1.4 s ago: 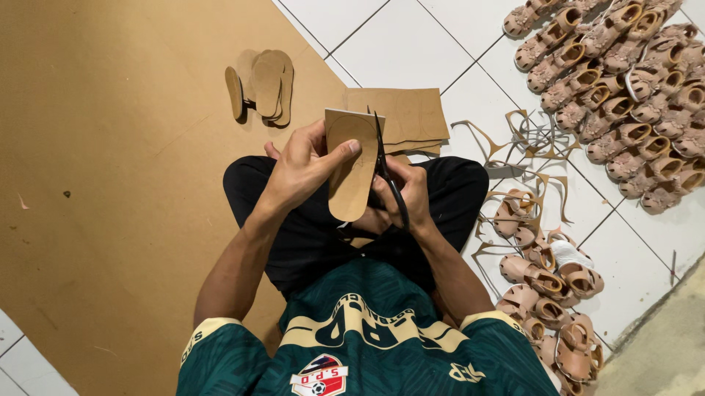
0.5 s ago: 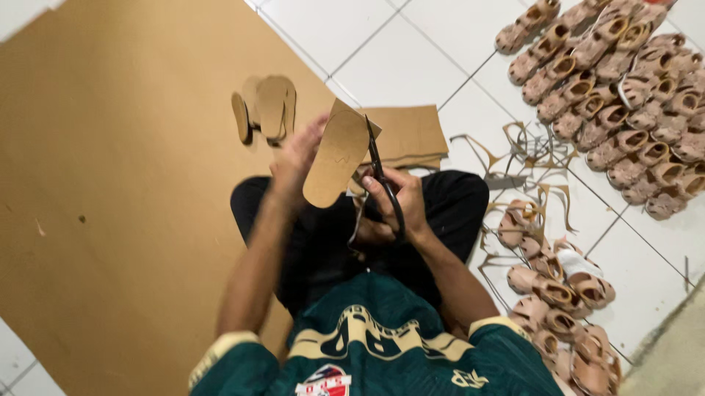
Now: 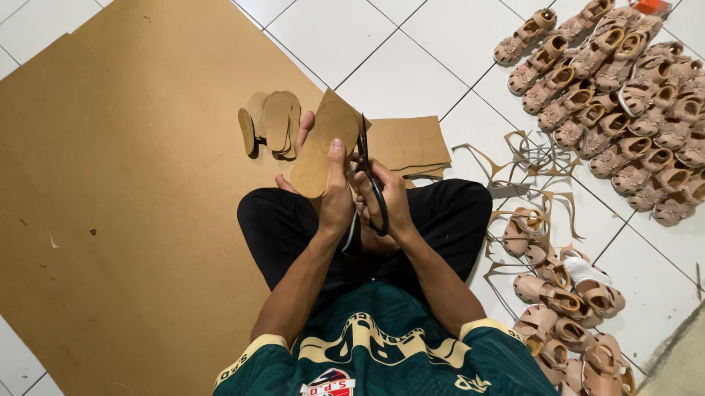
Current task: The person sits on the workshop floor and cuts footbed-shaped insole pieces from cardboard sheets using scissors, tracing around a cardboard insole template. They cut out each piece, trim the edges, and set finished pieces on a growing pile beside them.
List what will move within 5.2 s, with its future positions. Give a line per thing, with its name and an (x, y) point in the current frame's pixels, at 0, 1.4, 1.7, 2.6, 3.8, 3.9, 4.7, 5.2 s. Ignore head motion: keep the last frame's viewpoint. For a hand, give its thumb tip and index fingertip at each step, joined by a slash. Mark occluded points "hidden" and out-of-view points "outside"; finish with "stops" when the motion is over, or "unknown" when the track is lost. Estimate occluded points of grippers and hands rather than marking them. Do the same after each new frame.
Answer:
cardboard insole piece: (326, 143) (327, 161) (320, 156) (321, 156) (307, 141) (307, 141) (310, 154) (307, 153)
left hand: (339, 143)/(313, 115) (340, 163)/(327, 127) (339, 157)/(327, 130) (342, 154)/(350, 151) (329, 136)/(331, 138) (327, 139)/(328, 142) (337, 154)/(340, 152) (335, 157)/(336, 150)
right hand: (357, 174)/(349, 165) (364, 184)/(361, 181) (358, 182)/(357, 180) (356, 174)/(357, 180) (357, 184)/(344, 170) (358, 185)/(349, 164) (352, 176)/(355, 178) (355, 188)/(356, 188)

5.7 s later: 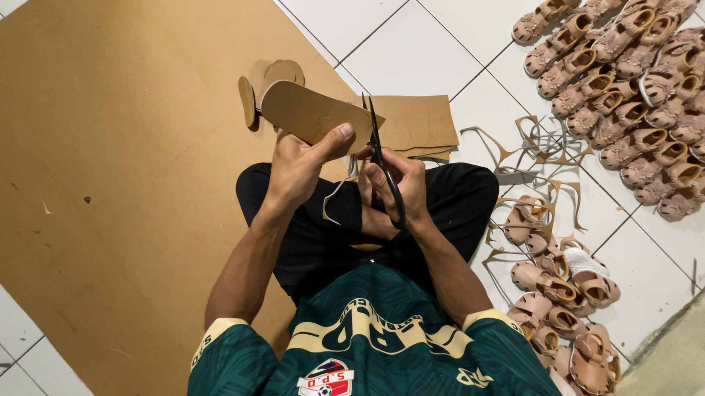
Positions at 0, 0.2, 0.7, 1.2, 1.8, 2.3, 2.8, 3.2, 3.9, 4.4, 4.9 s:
black scissors: (378, 156) (379, 157) (380, 161) (379, 168) (368, 168) (370, 170) (372, 173) (372, 174) (397, 169) (376, 180) (400, 164)
cardboard insole piece: (316, 117) (317, 113) (316, 107) (320, 108) (320, 111) (323, 116) (324, 118) (324, 118) (305, 128) (311, 152) (310, 143)
left hand: (347, 129)/(351, 129) (346, 128)/(349, 127) (349, 129)/(348, 121) (347, 134)/(343, 128) (333, 130)/(330, 111) (340, 136)/(336, 118) (340, 140)/(336, 119) (340, 140)/(336, 122) (321, 136)/(315, 125) (331, 166)/(329, 146) (328, 154)/(315, 137)
right hand: (366, 166)/(361, 157) (366, 168)/(361, 158) (366, 175)/(366, 167) (367, 182)/(370, 177) (357, 178)/(351, 163) (356, 181)/(352, 175) (358, 186)/(362, 186) (360, 186)/(362, 186) (377, 180)/(385, 166) (368, 213)/(383, 174) (379, 186)/(386, 161)

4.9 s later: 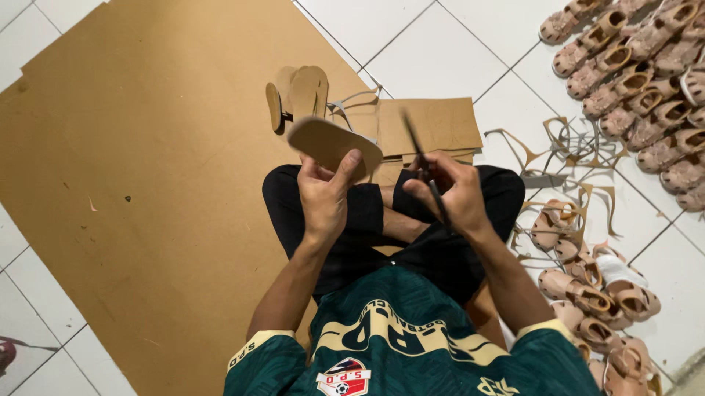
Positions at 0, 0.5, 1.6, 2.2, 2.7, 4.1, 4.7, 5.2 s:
black scissors: (423, 167) (419, 162) (409, 192) (456, 154) (432, 148) (413, 196) (416, 205) (427, 197)
cardboard insole piece: (334, 146) (371, 164) (372, 190) (366, 163) (375, 152) (366, 196) stops
left hand: (352, 158)/(339, 140) (354, 158)/(351, 132) (357, 177)/(336, 157) (357, 158)/(342, 139) (396, 184)/(388, 156) (369, 193)/(372, 172) (369, 202)/(371, 182) (363, 191)/(369, 172)
right hand: (402, 189)/(409, 164) (391, 187)/(397, 164) (414, 212)/(416, 185) (429, 166)/(439, 156) (393, 167)/(412, 143) (411, 234)/(422, 191) (416, 240)/(428, 201) (422, 227)/(435, 192)

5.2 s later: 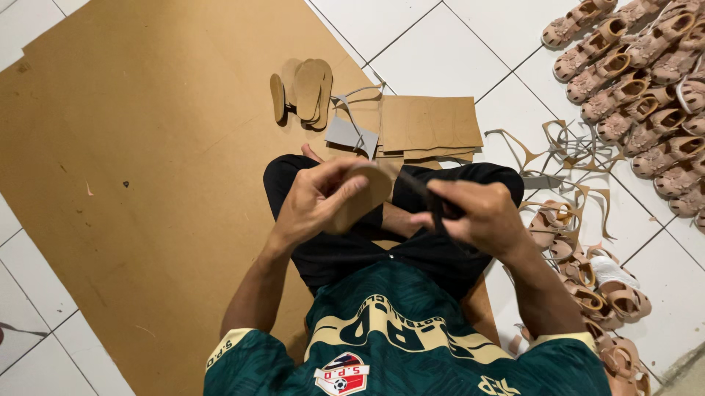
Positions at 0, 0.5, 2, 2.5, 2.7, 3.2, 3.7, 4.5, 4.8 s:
black scissors: (424, 194) (419, 172) (446, 197) (463, 172) (443, 169) (419, 175) (423, 177) (437, 189) (440, 196)
cardboard insole piece: (360, 196) (356, 156) (313, 87) stops
cardboard sheet with trailing strips: (351, 134) hidden (353, 158) (422, 148) (395, 109) (386, 80) (388, 90) (407, 115) (406, 117)
left hand: (361, 186)/(367, 167) (339, 147)/(344, 126) (361, 133)/(357, 125) (392, 149)/(378, 147) (403, 125)/(397, 115) (385, 108)/(380, 83) (389, 120)/(386, 102) (404, 136)/(401, 122) (406, 141)/(402, 119)
right hand: (418, 223)/(432, 188) (401, 181)/(402, 175) (424, 197)/(433, 191) (440, 150)/(461, 152) (421, 159)/(437, 151) (408, 183)/(406, 157) (408, 181)/(410, 175) (418, 183)/(415, 184) (419, 186)/(415, 181)

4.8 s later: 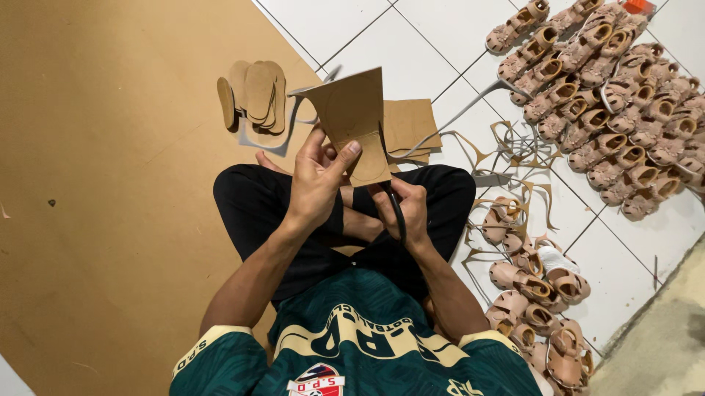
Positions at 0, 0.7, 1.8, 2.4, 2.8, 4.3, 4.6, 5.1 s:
black scissors: (393, 198) (389, 201) (389, 190) (390, 185) (392, 185) (387, 188) (376, 162) (366, 152)
cardboard sheet with trailing strips: (351, 123) (351, 142) (361, 164) (363, 173) (365, 181) (337, 181) (334, 134) (322, 132)
left hand: (355, 146)/(351, 123) (355, 140)/(352, 134) (358, 146)/(358, 138) (365, 157)/(366, 152) (368, 164)/(364, 165) (347, 165)/(350, 158) (369, 160)/(356, 146) (336, 137)/(353, 141)
right hand: (373, 189)/(370, 184) (366, 183)/(365, 170) (368, 189)/(369, 176) (370, 189)/(371, 167) (379, 184)/(375, 169) (378, 196)/(378, 191) (363, 164)/(360, 165) (355, 158)/(353, 150)

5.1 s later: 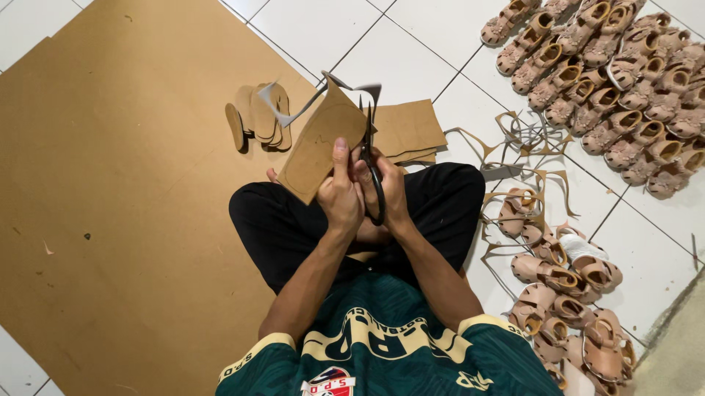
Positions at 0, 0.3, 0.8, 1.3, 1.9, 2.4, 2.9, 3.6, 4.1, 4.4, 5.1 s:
black scissors: (368, 157) (373, 159) (373, 160) (377, 164) (380, 169) (368, 160) (372, 158) (379, 163) (375, 164) (367, 165) (368, 161)
cardboard sheet with trailing strips: (324, 143) (327, 148) (322, 147) (321, 145) (317, 138) (312, 132) (315, 135) (315, 131) (314, 120) (311, 109) (311, 121)
left hand: (337, 146)/(355, 148) (343, 150)/(356, 160) (339, 154)/(350, 147) (339, 152)/(349, 143) (333, 146)/(335, 131) (326, 140)/(333, 134) (334, 141)/(339, 137) (332, 138)/(340, 137) (333, 132)/(338, 126) (330, 124)/(327, 127) (333, 136)/(332, 139)
right hand: (356, 163)/(355, 157) (361, 161)/(357, 159) (361, 166)/(358, 163) (366, 171)/(360, 165) (365, 175)/(367, 172) (358, 167)/(353, 157) (360, 164)/(362, 169) (364, 170)/(359, 165) (361, 171)/(363, 169) (360, 168)/(350, 153) (356, 166)/(355, 174)

